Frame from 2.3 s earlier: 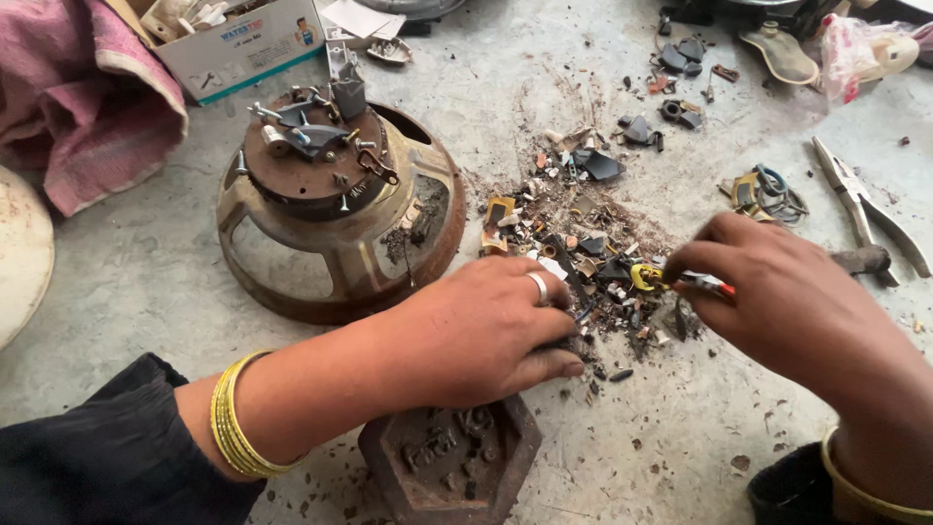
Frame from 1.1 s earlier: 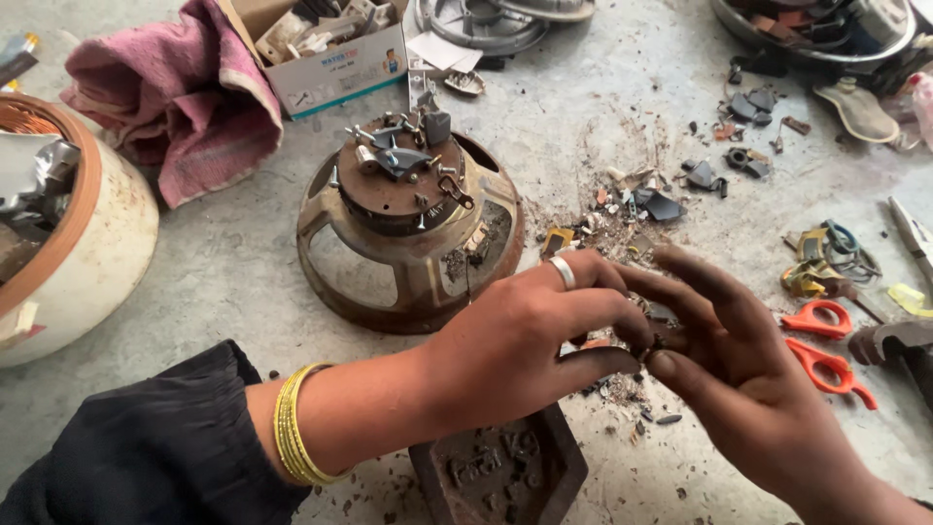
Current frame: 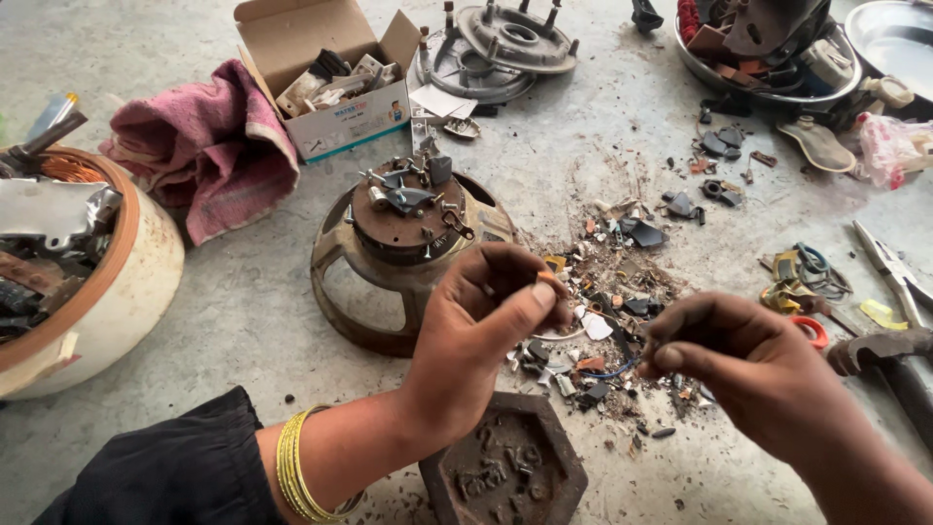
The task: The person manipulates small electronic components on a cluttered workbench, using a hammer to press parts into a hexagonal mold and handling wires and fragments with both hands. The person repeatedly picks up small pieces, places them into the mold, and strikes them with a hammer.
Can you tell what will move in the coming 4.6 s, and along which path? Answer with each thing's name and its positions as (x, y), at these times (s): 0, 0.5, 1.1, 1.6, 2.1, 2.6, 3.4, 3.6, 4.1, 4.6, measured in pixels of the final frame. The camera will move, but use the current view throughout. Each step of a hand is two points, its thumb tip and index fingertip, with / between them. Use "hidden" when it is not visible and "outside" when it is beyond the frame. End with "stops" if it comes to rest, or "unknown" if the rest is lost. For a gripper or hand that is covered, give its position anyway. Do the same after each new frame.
small yellow coil core: (545, 279) (558, 281) (567, 299) (573, 291) (608, 319) stops
thin copper wire: (551, 280) (564, 284) (631, 383) (619, 379) (616, 320) (624, 345) (647, 330) (653, 326) (670, 315) hidden
left hand: (539, 290)/(539, 269) (548, 290)/(557, 272) (556, 309)/(561, 289) (560, 307)/(570, 287) (598, 331)/(608, 314) (601, 327)/(599, 311) (592, 323)/(612, 301) stops
right hand: (674, 353)/(658, 332) (670, 359)/(657, 376) (658, 390)/(645, 351) (639, 393)/(633, 363) (645, 357)/(639, 318) (675, 374)/(654, 361) (856, 304)/(812, 342) (754, 320)/(766, 269) (836, 300)/(797, 324) (694, 330)/(690, 337)

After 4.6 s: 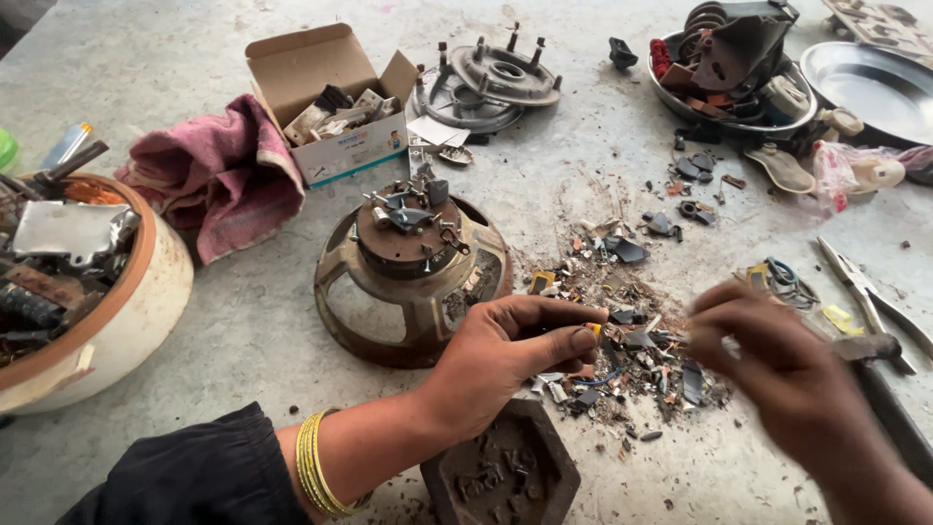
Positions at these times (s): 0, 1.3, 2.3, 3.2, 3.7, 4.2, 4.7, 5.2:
small yellow coil core: (592, 331) (608, 344) (621, 378) (615, 373) (612, 371) (618, 370) (620, 368) (614, 362)
thin copper wire: hidden (764, 345) (645, 358) (662, 384) (637, 371) (668, 365) (640, 366) (665, 358)
left hand: (580, 335)/(600, 318) (593, 353)/(613, 335) (611, 386)/(611, 366) (610, 390)/(622, 372) (602, 381)/(614, 369) (608, 378)/(630, 364) (604, 376)/(622, 355) (601, 386)/(618, 347)
right hand: (678, 343)/(675, 350) (823, 334)/(834, 380) (621, 407)/(633, 388) (642, 408)/(657, 409) (639, 396)/(642, 412) (636, 385)/(634, 377) (633, 392)/(642, 385) (671, 382)/(670, 379)

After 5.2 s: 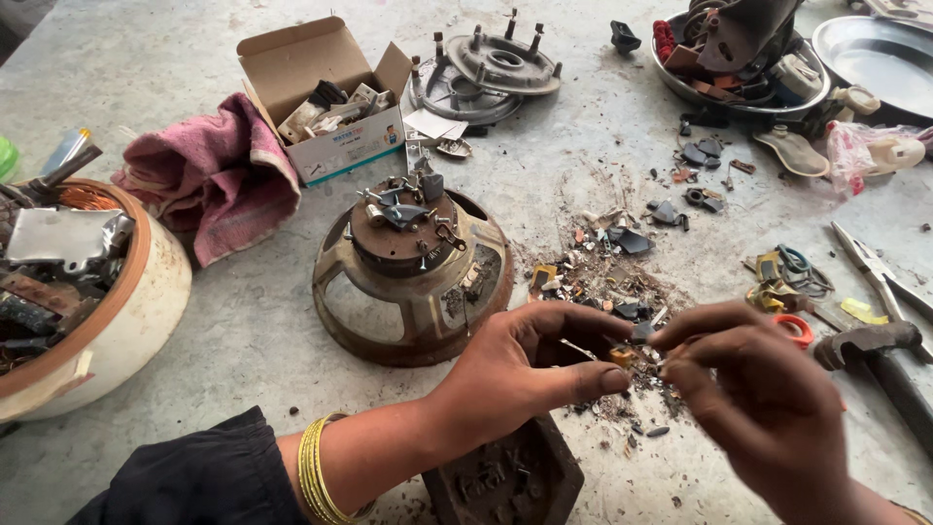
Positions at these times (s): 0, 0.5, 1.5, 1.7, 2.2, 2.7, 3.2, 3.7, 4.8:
small yellow coil core: (621, 356) (621, 356) hidden hidden (610, 357) (609, 358) (592, 325) (592, 324) (615, 367)
thin copper wire: (674, 350) (701, 335) (637, 356) (683, 327) (657, 339) (633, 350) (614, 349) hidden (647, 346)
left hand: (608, 380)/(625, 340) (599, 360)/(627, 344) (594, 353)/(595, 343) (607, 358)/(607, 358) (597, 366)/(613, 345) (599, 366)/(614, 346) (576, 334)/(585, 315) (571, 328)/(579, 312) (595, 377)/(611, 358)
right hand: (680, 375)/(679, 371) (694, 351)/(704, 348) (673, 359)/(670, 348) (687, 352)/(685, 343) (646, 374)/(650, 336) (652, 355)/(650, 349) (638, 387)/(630, 362) (651, 372)/(664, 345) (639, 381)/(631, 355)

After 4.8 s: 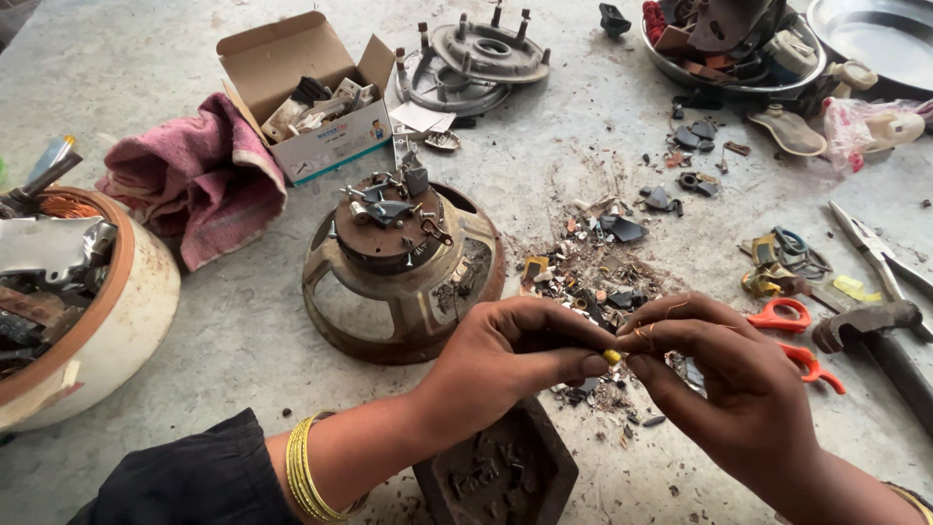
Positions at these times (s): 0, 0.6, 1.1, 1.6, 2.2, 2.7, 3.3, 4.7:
small yellow coil core: (612, 356) (613, 358) (624, 364) (620, 356) (628, 361) (651, 349) (644, 364) (605, 336)
thin copper wire: (644, 334) (640, 337) (638, 349) (649, 332) (645, 341) (655, 323) (674, 334) (659, 313)
left hand: (592, 367)/(608, 347) (594, 360)/(614, 342) (605, 381)/(621, 353) (598, 368)/(610, 336) (603, 364)/(610, 339) (622, 370)/(625, 332) (625, 377)/(631, 344) (593, 344)/(616, 327)
right hand: (637, 369)/(628, 343) (632, 376)/(633, 349) (625, 372)/(643, 352) (636, 371)/(639, 336) (630, 376)/(641, 346) (666, 356)/(642, 343) (663, 374)/(665, 340) (668, 347)/(646, 339)

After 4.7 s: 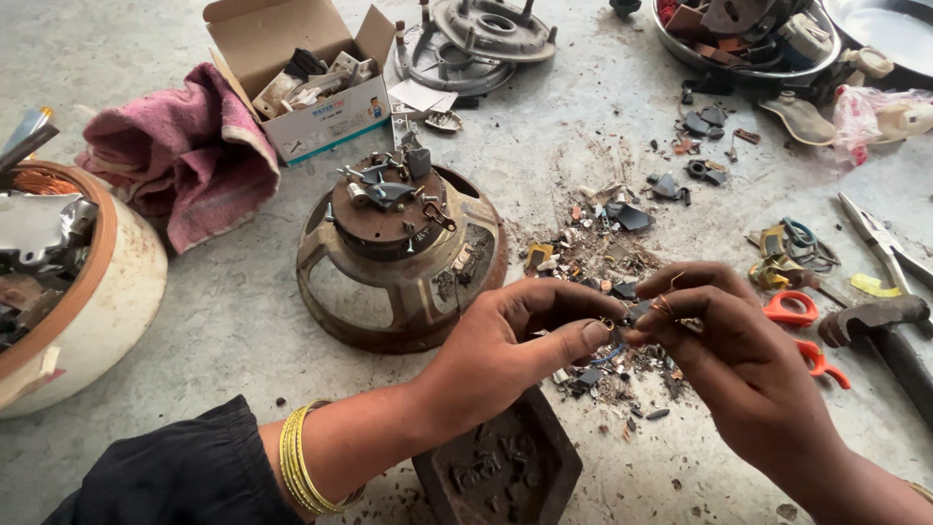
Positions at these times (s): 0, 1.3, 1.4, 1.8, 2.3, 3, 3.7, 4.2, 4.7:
small yellow coil core: (606, 325) (598, 317) hidden hidden hidden (512, 393) stops
thin copper wire: (662, 303) (620, 271) (647, 277) hidden hidden hidden hidden hidden hidden
left hand: (596, 334)/(618, 317) (588, 332)/(597, 302) (570, 377)/(583, 356) (540, 365)/(543, 296) (541, 289)/(550, 184) (394, 307)/(422, 228) (396, 453)/(461, 306) (407, 384)/(472, 290) (460, 405)/(522, 389)
right hand: (669, 338)/(647, 329) (651, 301)/(634, 281) (673, 285)/(661, 273) (628, 294)/(661, 315) (580, 523)/(579, 319) (514, 491)/(516, 382) outside/(454, 401) (396, 520)/(369, 402) (501, 425)/(486, 341)

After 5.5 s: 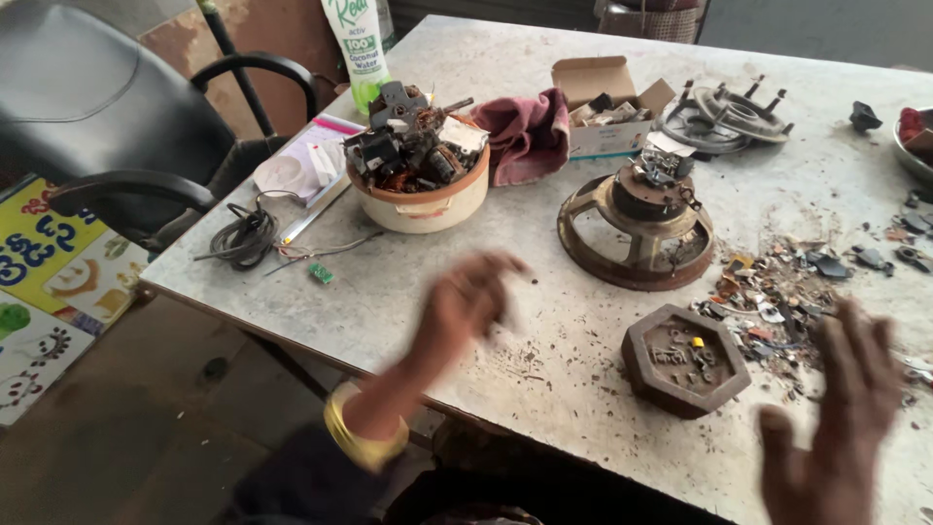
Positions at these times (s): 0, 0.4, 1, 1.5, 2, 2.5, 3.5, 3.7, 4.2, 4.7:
claw hammer: outside outside outside outside outside outside outside (846, 382) (733, 289) (829, 280)
left hand: (496, 274)/(515, 279) (426, 193)/(428, 175) (445, 208)/(439, 203) (430, 212)/(414, 194) (470, 251)/(479, 221) (689, 374)/(697, 359) (706, 337)/(713, 295) (690, 316)/(706, 277) (691, 309)/(709, 271) (698, 314)/(713, 281)
right hand: (766, 412)/(827, 331) (853, 450)/(889, 389) (823, 461)/(849, 436) (805, 461)/(834, 425) outside outside outside (925, 511)/outside (860, 442)/(865, 389) outside

